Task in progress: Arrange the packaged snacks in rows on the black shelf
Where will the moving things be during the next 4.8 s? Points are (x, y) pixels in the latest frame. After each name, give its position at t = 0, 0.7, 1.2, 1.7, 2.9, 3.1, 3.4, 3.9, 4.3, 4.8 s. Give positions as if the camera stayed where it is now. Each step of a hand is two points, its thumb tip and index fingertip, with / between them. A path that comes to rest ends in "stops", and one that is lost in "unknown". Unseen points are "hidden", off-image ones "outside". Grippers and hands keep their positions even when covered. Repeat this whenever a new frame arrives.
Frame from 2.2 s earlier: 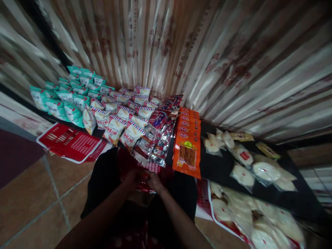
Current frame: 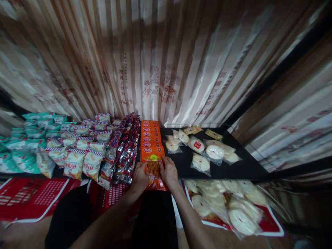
left hand: (145, 170)/(148, 162) (143, 171)/(146, 163) (143, 173)/(146, 164) (156, 167)/(157, 159) (163, 166)/(156, 152) (161, 166)/(155, 152) (161, 166)/(156, 153) (160, 164)/(154, 151) stops
right hand: (162, 163)/(161, 157) (160, 163)/(161, 157) (160, 164)/(160, 159) (162, 163)/(161, 160) (158, 144)/(157, 141) (158, 142)/(158, 140) (158, 132)/(159, 130) (153, 129)/(154, 128) (141, 132)/(141, 127) (141, 134)/(141, 129)

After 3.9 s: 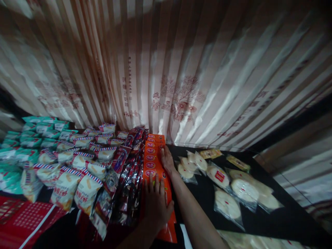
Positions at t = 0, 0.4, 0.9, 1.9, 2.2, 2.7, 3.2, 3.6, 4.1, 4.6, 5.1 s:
orange snack stick packet: (158, 202) (158, 202) (158, 201) (158, 202) (157, 202) (158, 201) (158, 203) (158, 202) (154, 207) stops
left hand: (171, 200)/(163, 179) (169, 200)/(164, 181) (170, 199)/(165, 180) (168, 200)/(164, 181) (169, 200)/(164, 181) (171, 200)/(165, 180) (171, 200)/(164, 180) (169, 198)/(165, 180) (179, 224)/(176, 204) outside outside
right hand: (162, 149)/(163, 146) (148, 151)/(148, 144) (148, 152)/(148, 145) (170, 157)/(168, 153) (170, 153)/(170, 149) (170, 147)/(169, 144) (168, 147)/(167, 144) (180, 177)/(173, 169) (187, 232)/(181, 214) outside/(182, 231) outside

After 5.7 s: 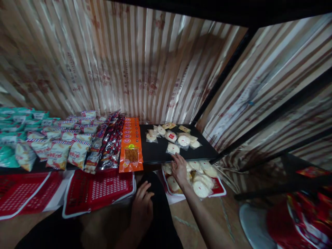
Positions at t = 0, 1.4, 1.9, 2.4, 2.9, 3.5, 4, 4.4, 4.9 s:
round rice cracker pack with red label: (173, 149) (190, 188) (213, 218) (233, 234) (246, 224) (228, 217) (208, 189) (187, 170) (171, 153)
left hand: (147, 199)/(154, 197) outside outside/(192, 236) (233, 237)/(214, 223) (248, 231)/(237, 226) (225, 220)/(217, 216) (208, 193)/(202, 191) (184, 178)/(179, 173) (168, 163)/(165, 153)
right hand: (173, 161)/(171, 156) (202, 191)/(200, 187) (233, 222)/(221, 211) (244, 223)/(232, 217) (255, 213)/(241, 207) (236, 209)/(224, 199) (217, 192)/(211, 189) (196, 170)/(192, 169) (176, 153)/(174, 151)

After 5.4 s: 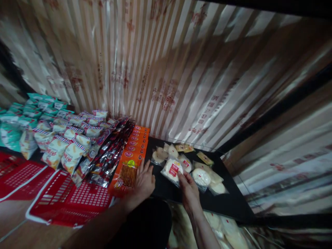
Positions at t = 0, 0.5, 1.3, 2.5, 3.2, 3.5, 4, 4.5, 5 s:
round rice cracker pack with red label: (173, 170) (171, 169) (169, 172) (169, 168) (155, 136) (155, 136) (156, 138) (157, 139) (157, 136)
left hand: (153, 176)/(154, 166) (152, 153)/(152, 149) (152, 149)/(151, 144) (149, 149)/(151, 144) stops
right hand: (178, 172)/(178, 171) (176, 169)/(177, 169) (174, 172)/(174, 171) (172, 166)/(173, 166) (159, 137)/(158, 136) (159, 137)/(160, 137) (160, 138)/(161, 139) (161, 139)/(159, 139) (153, 138)/(151, 134)

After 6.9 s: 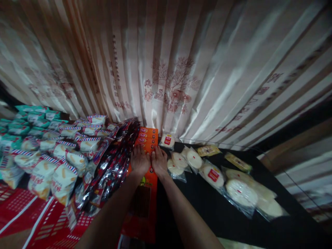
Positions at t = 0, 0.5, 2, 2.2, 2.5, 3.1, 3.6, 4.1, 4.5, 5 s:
left hand: (146, 153)/(141, 146) (147, 153)/(141, 146) (143, 177)/(140, 164) (148, 173)/(145, 162) (148, 163)/(143, 154) (148, 157)/(143, 147) stops
right hand: (153, 152)/(153, 148) (152, 153)/(151, 148) (155, 192)/(153, 180) (153, 192)/(153, 179) stops

